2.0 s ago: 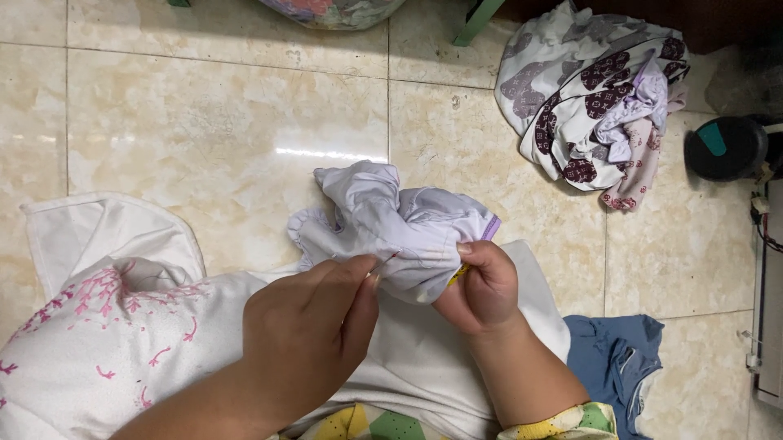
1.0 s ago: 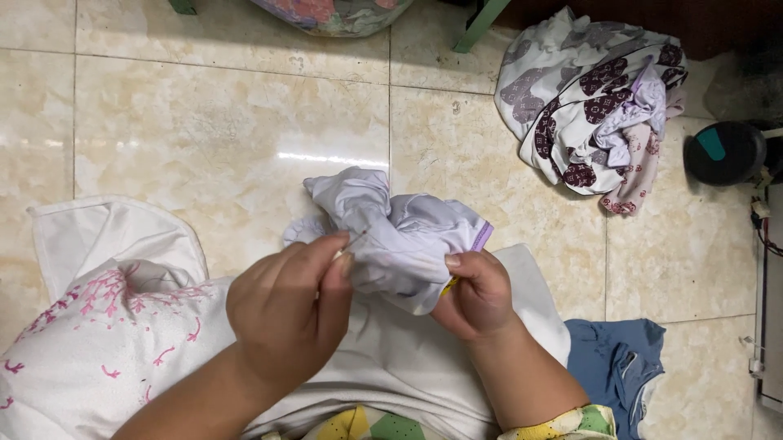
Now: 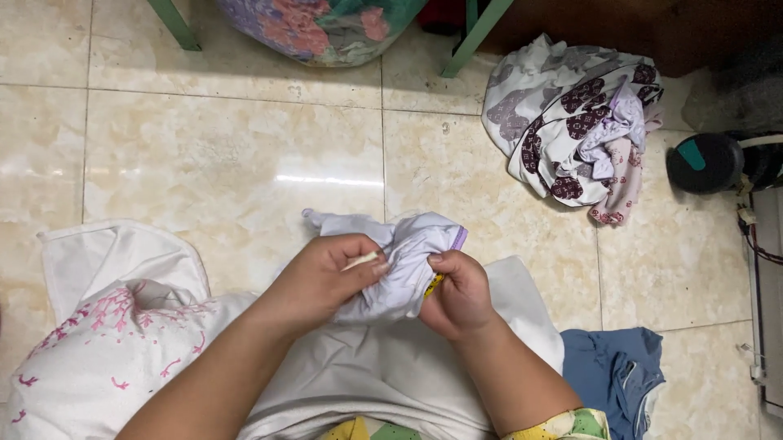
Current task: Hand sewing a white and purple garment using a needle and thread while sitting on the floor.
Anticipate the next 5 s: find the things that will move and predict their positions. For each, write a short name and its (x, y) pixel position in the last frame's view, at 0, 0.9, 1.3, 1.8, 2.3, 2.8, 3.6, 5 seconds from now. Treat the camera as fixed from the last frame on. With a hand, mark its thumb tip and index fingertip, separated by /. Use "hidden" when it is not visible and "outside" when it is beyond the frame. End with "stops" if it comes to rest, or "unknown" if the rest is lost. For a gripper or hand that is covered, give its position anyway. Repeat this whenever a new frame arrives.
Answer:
white and lavender garment with purple trim: (398, 260) (386, 241) (386, 241) (389, 239) (390, 238) (387, 244) stops
needle tool with white handle: (367, 258) (377, 274) (392, 291) (381, 289) (383, 290) (381, 288) stops
left hand: (385, 261)/(385, 267) (370, 291)/(373, 267) (389, 297)/(389, 283) (404, 301)/(388, 252) (408, 294)/(384, 261) (425, 427)/(419, 420) (369, 297)/(373, 276) (371, 292)/(375, 273)
right hand: (435, 261)/(396, 237) (435, 250)/(417, 230) (409, 265)/(402, 253) (419, 269)/(406, 243) (427, 264)/(411, 239) (430, 262)/(413, 233) stops

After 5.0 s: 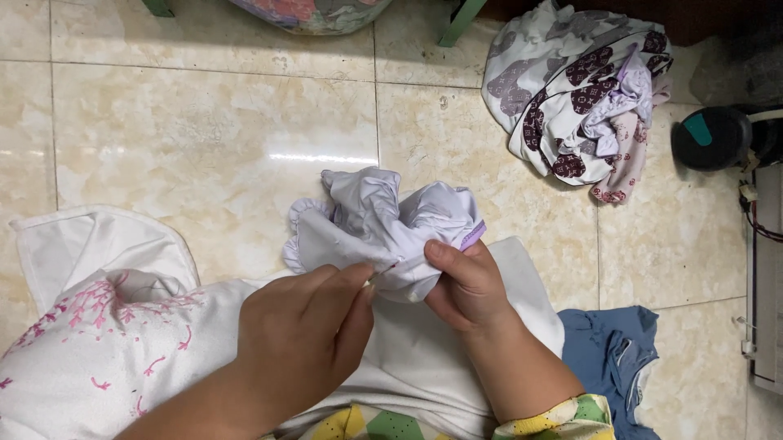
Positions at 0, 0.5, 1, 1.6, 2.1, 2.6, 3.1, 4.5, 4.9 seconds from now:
needle tool with white handle: (373, 277) (372, 275) (370, 273) (375, 271) (309, 258) (368, 275) (368, 269) (368, 273) (356, 284)
left hand: (364, 287)/(368, 268) (385, 339)/(394, 325) (363, 286)/(369, 267) (369, 281)/(372, 260) (314, 264)/(310, 244) (363, 288)/(364, 272) (361, 281)/(363, 264) (360, 287)/(364, 267) (349, 299)/(354, 276)
right hand: (431, 254)/(416, 220) (421, 258)/(409, 220) (429, 251)/(417, 221) (430, 254)/(417, 220) (415, 258)/(404, 223) (434, 254)/(421, 223) stops

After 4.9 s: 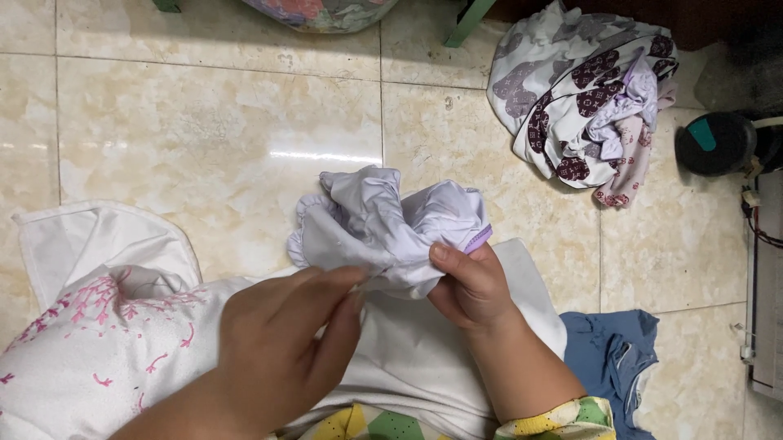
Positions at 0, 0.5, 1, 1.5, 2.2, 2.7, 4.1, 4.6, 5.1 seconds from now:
needle tool with white handle: (363, 282) (372, 269) (336, 307) (370, 270) (359, 271) (367, 268) (373, 267) (356, 269) (366, 267)
left hand: (355, 297)/(361, 274) (362, 283)/(367, 269) (339, 311)/(344, 287) (361, 285)/(365, 265) (351, 287)/(359, 265) (357, 283)/(364, 264) (363, 279)/(370, 263) (351, 281)/(355, 264) (358, 280)/(362, 263)

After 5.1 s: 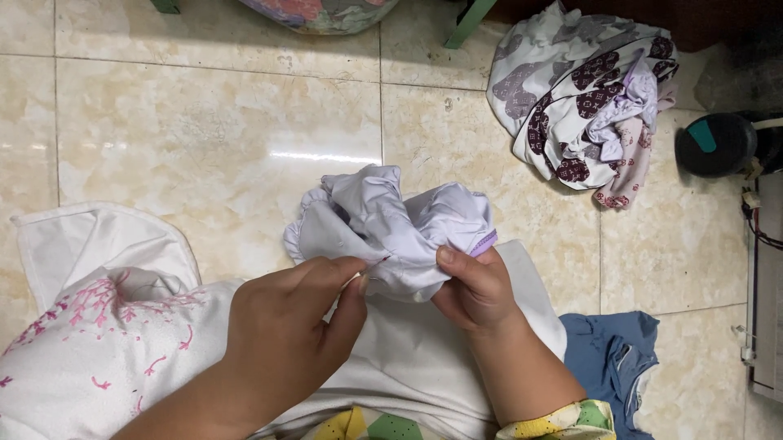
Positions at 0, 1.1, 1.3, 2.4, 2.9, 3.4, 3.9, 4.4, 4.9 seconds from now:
needle tool with white handle: (365, 270) (365, 269) (365, 267) (343, 310) (362, 270) (359, 264) (365, 269) stops
left hand: (356, 282)/(360, 266) (355, 283)/(362, 267) (357, 280)/(362, 266) (344, 313)/(356, 288) (354, 282)/(361, 272) (352, 277)/(356, 260) (355, 283)/(360, 269) stops

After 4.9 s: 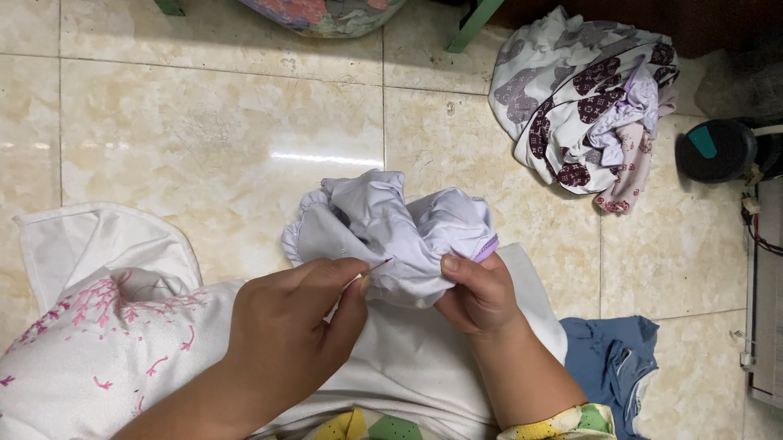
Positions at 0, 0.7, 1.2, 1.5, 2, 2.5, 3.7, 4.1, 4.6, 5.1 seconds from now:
needle tool with white handle: (368, 271) (270, 309) (367, 276) (371, 275) (366, 277) (350, 277) (369, 273) (313, 295) (366, 274) (367, 275)
left hand: (359, 285)/(365, 269) (264, 327)/(283, 289) (356, 291)/(364, 277) (359, 289)/(365, 273) (354, 294)/(363, 278) (348, 291)/(352, 271) (360, 287)/(365, 268) (296, 314)/(316, 280) (357, 288)/(365, 270) (355, 290)/(366, 270)
right hand: (447, 267)/(429, 231) (443, 264)/(420, 226) (455, 262)/(430, 219) (449, 267)/(424, 228) (452, 263)/(430, 226) (444, 274)/(422, 227) (453, 267)/(430, 226) (449, 268)/(429, 211) (456, 269)/(433, 219) (450, 273)/(427, 230)

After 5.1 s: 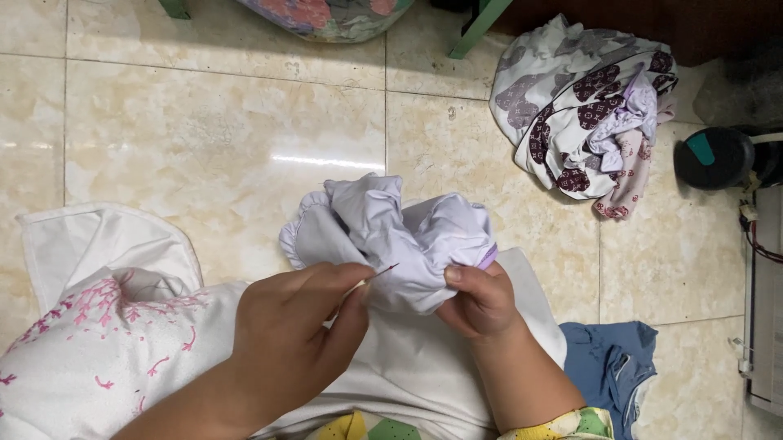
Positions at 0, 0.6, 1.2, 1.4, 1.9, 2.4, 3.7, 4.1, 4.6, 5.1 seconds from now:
needle tool with white handle: (371, 279) (369, 279) (364, 282) (236, 322) (368, 279) (313, 318) (366, 283) (370, 279) (369, 282) (365, 287)
left hand: (359, 293)/(370, 273) (361, 291)/(368, 276) (357, 298)/(366, 278) (251, 335)/(252, 308) (357, 293)/(366, 275) (300, 329)/(315, 303) (355, 297)/(366, 280) (359, 295)/(367, 277) (357, 300)/(367, 277) (353, 302)/(365, 287)
right hand: (452, 278)/(429, 235) (458, 274)/(442, 216) (455, 283)/(433, 220) (452, 276)/(428, 224) (461, 275)/(440, 212) (453, 278)/(433, 219) (460, 281)/(435, 215) (454, 286)/(428, 230) (455, 289)/(429, 231) (459, 288)/(439, 220)

